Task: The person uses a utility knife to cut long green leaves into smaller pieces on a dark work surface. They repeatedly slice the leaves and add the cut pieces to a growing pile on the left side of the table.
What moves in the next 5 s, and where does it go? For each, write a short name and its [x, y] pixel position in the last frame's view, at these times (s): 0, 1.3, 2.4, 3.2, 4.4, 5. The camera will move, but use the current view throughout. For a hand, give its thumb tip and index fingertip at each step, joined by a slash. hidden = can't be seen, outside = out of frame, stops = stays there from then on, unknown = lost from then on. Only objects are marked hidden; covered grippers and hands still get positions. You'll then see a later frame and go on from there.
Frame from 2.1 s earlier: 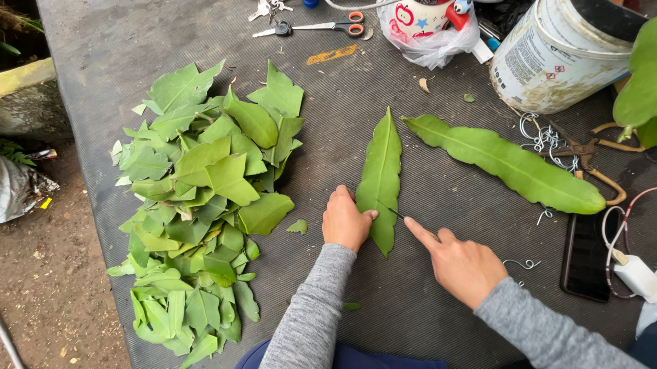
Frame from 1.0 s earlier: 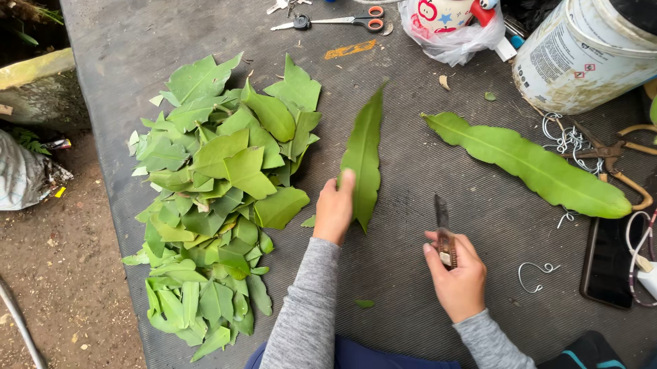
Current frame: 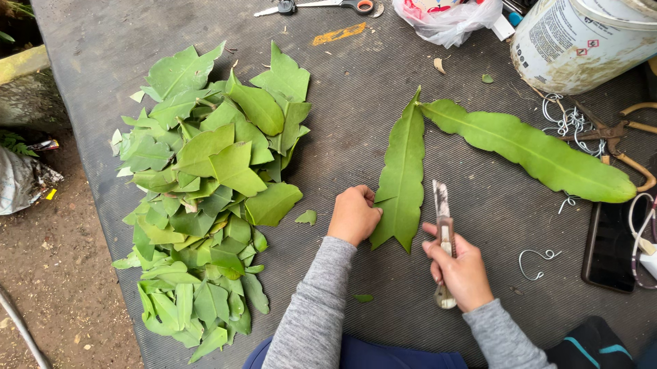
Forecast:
utility knife: [445, 241] [433, 211] [428, 269] [452, 232] [430, 207] [429, 207]
left hand: [380, 210]/[373, 200] [397, 210]/[372, 198] [362, 215]/[365, 213] [376, 236]/[359, 222] [402, 217]/[403, 180] [401, 216]/[403, 179]
right hand: [425, 244]/[422, 227] [447, 231]/[431, 203] [424, 279]/[426, 268] [440, 236]/[434, 223] [449, 224]/[429, 199] [451, 224]/[428, 200]

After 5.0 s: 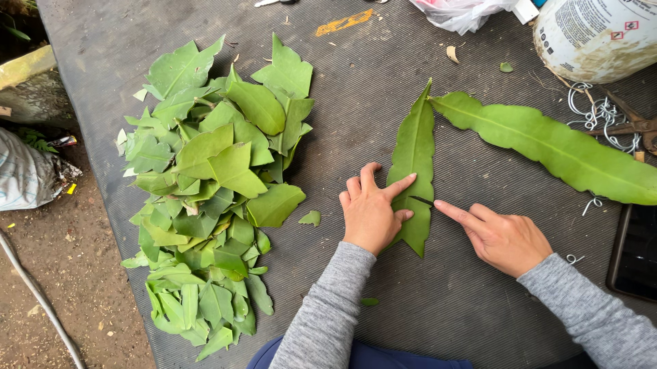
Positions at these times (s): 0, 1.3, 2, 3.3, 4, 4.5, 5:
utility knife: [440, 207] [437, 205] [468, 214] [479, 253] [415, 200] [481, 182] [476, 226]
pointed green leaf: [414, 168] [414, 168] [414, 168] [417, 187] [403, 151] [414, 177] [419, 183]
notched green leaf piece: hidden hidden hidden [427, 262] [367, 209] [302, 135] [328, 119]
left hand: [410, 216]/[411, 178] [409, 215]/[411, 176] [405, 214]/[409, 174] [418, 200]/[418, 183] [396, 181]/[403, 165] [394, 201]/[406, 181] [384, 210]/[388, 208]
right hand: [464, 225]/[438, 200] [470, 225]/[436, 200] [513, 241]/[467, 209] [450, 255]/[456, 250] [387, 206]/[391, 196] [454, 181]/[453, 177] [455, 226]/[448, 217]

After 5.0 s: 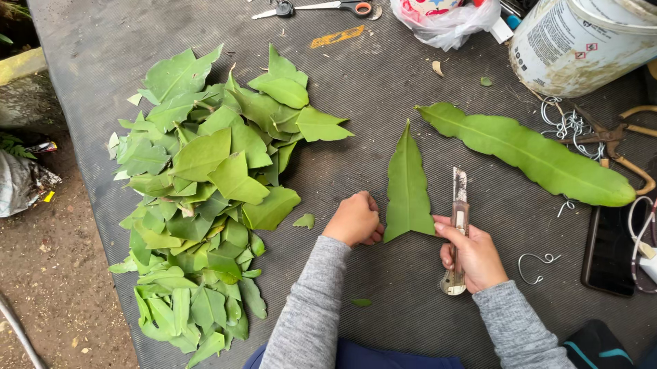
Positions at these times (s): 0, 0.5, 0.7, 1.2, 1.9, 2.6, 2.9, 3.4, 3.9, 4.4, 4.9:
utility knife: [459, 228] [456, 227] [456, 230] [456, 229] [455, 229] [443, 237] [458, 223] [442, 211] [439, 209] [437, 205] [446, 206]
pointed green leaf: [408, 187] [408, 187] [408, 187] [406, 189] [406, 190] [407, 203] stops
left hand: [374, 213]/[378, 211] [373, 214]/[378, 213] [374, 213]/[378, 211] [377, 209]/[385, 202] [377, 208]/[387, 202] [390, 210]/[382, 210] [403, 217]/[381, 215] [402, 217]/[379, 215] [402, 216]/[380, 213] [401, 218]/[413, 182] [401, 219]/[409, 183]
right hand: [440, 228]/[433, 220] [431, 230]/[431, 216] [429, 232]/[430, 220] [429, 232]/[430, 220] [429, 233]/[429, 221] [423, 248]/[427, 212] [452, 236]/[455, 205] [457, 230]/[439, 204] [454, 228]/[435, 201] [458, 230]/[430, 200] [480, 227]/[439, 200]

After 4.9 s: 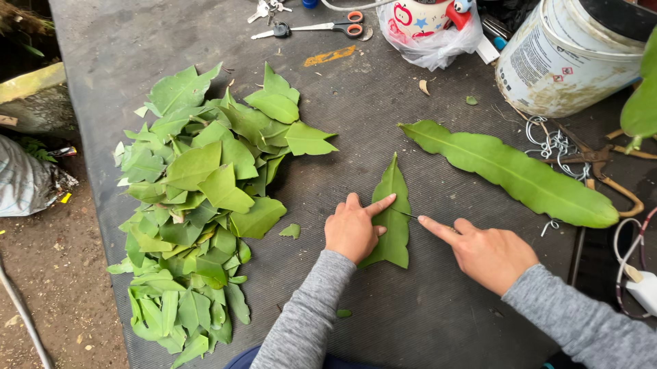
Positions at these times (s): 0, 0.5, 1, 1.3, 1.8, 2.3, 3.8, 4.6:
utility knife: [426, 220] [422, 270] [442, 262] [438, 263] [440, 264] [430, 240] [415, 224] [414, 223]
left hand: [383, 231]/[392, 197] [381, 228]/[386, 190] [378, 231]/[376, 217] [376, 217]/[379, 205] [373, 216]/[378, 205] [384, 218]/[367, 207] [388, 223]/[367, 210] [390, 221]/[368, 207]
right hand: [459, 242]/[418, 214] [403, 264]/[405, 261] [412, 261]/[421, 243] [416, 262]/[420, 247] [423, 263]/[420, 253] [429, 248]/[430, 218] [431, 244]/[409, 216] [430, 248]/[407, 217]

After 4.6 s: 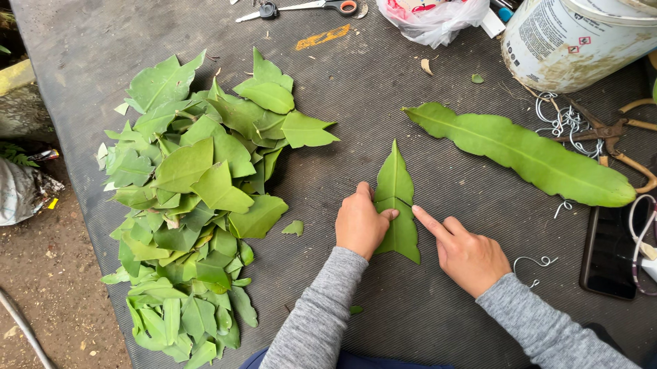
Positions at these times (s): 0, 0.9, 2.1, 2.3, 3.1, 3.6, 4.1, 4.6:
utility knife: [422, 213] [427, 214] [499, 285] [496, 278] [461, 188] [514, 246] [562, 297] [605, 344]
pointed green leaf: [395, 206] [395, 206] [422, 238] [417, 237] [299, 170] [254, 151] [162, 163] [162, 163]
long scalloped green leaf: [519, 151] [519, 151] [519, 151] [519, 151] [519, 151] [519, 151] [513, 150] [509, 194]
left hand: [397, 212]/[372, 199] [393, 213]/[369, 200] [414, 209]/[413, 215] [406, 199]/[402, 193] [308, 167]/[296, 152] [289, 154]/[237, 144] [435, 127]/[423, 108] [409, 171]/[388, 153]
right hand: [440, 238]/[415, 207] [458, 241]/[418, 205] [463, 282]/[468, 268] [464, 286]/[469, 274] [447, 218]/[448, 190] [624, 294]/[606, 268] outside/[632, 342] [636, 362]/[596, 331]

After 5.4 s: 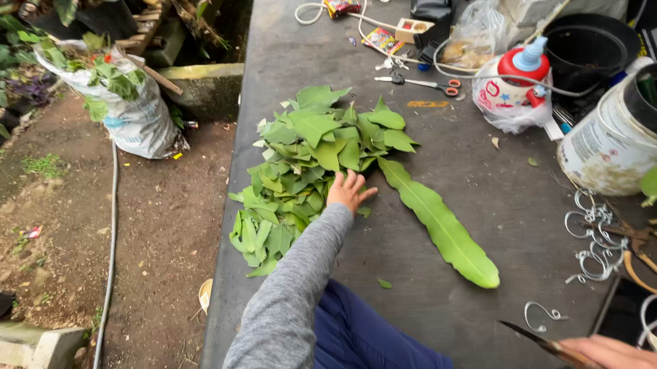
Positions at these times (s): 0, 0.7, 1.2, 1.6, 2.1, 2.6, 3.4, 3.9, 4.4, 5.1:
utility knife: [560, 351] [570, 353] [601, 357] outside [592, 353] [499, 264] [467, 270] [462, 260] stops
long scalloped green leaf: [437, 220] [437, 220] [440, 218] [445, 178] [439, 181] stops
small stack of rounded leaf tips: [347, 201] [351, 219] stops
broad yellow-green leaf piece: [338, 152] [344, 114] [341, 118] stops
left hand: [349, 211]/[374, 189] [363, 142]/[351, 104] [431, 221]/[419, 199] [430, 197]/[435, 173] [419, 205]/[425, 176] [409, 246]/[407, 246] [420, 250]/[404, 250] [411, 248]/[408, 247] [413, 249]/[410, 244] [409, 240]/[408, 234]
right hand: [582, 368]/[561, 343] outside/[562, 341] outside/[592, 335] outside/[630, 357] outside/[593, 332] [486, 282]/[490, 276] [446, 266]/[447, 265] [445, 259]/[446, 252] [444, 263]/[447, 252] [438, 265]/[446, 252]

